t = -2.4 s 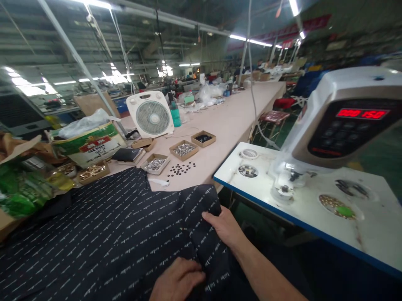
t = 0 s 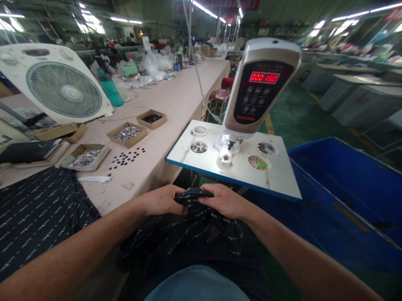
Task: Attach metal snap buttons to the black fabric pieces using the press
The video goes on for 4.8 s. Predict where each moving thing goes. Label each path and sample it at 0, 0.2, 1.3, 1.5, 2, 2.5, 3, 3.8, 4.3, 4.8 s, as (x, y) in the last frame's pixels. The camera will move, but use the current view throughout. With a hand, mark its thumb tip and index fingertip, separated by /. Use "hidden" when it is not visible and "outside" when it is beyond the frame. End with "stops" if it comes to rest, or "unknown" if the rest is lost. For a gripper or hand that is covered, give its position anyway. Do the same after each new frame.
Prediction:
black fabric piece with white print: (192, 226) (190, 226) (194, 207) (155, 213) (192, 210) (195, 231) (197, 269) (199, 267) (195, 257) (194, 245)
small black snap button cap: hidden hidden hidden (143, 148) (162, 171) (192, 208) (192, 238) (194, 240) (196, 239) hidden
left hand: (186, 214)/(191, 210) (186, 215)/(190, 211) (187, 220)/(181, 217) (191, 218)/(184, 218) (186, 220)/(186, 215) (180, 227)/(186, 224) (179, 251)/(189, 245) (183, 252)/(191, 246) (179, 246)/(189, 247) (183, 248)/(182, 249)
right hand: (200, 200)/(202, 202) (197, 198)/(197, 200) (147, 153)/(147, 154) (144, 149)/(144, 150) (144, 149)/(143, 151) (193, 210)/(194, 203) (195, 244)/(191, 229) (199, 243)/(192, 226) (203, 252)/(194, 226) (195, 252)/(187, 231)

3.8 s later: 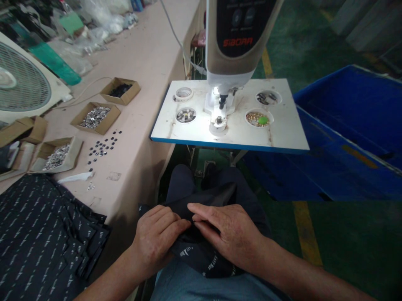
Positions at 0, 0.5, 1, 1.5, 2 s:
black fabric piece with white print: (201, 247) (196, 238) (195, 223) (198, 218) (198, 221)
left hand: (183, 234)/(190, 227) (180, 227)/(189, 227) (185, 227)/(185, 228) (196, 232)/(196, 231) (204, 223)/(200, 220)
right hand: (199, 222)/(188, 207) (203, 235)/(190, 208) (197, 230)/(184, 212) (205, 222)/(191, 204) (205, 214)/(197, 200)

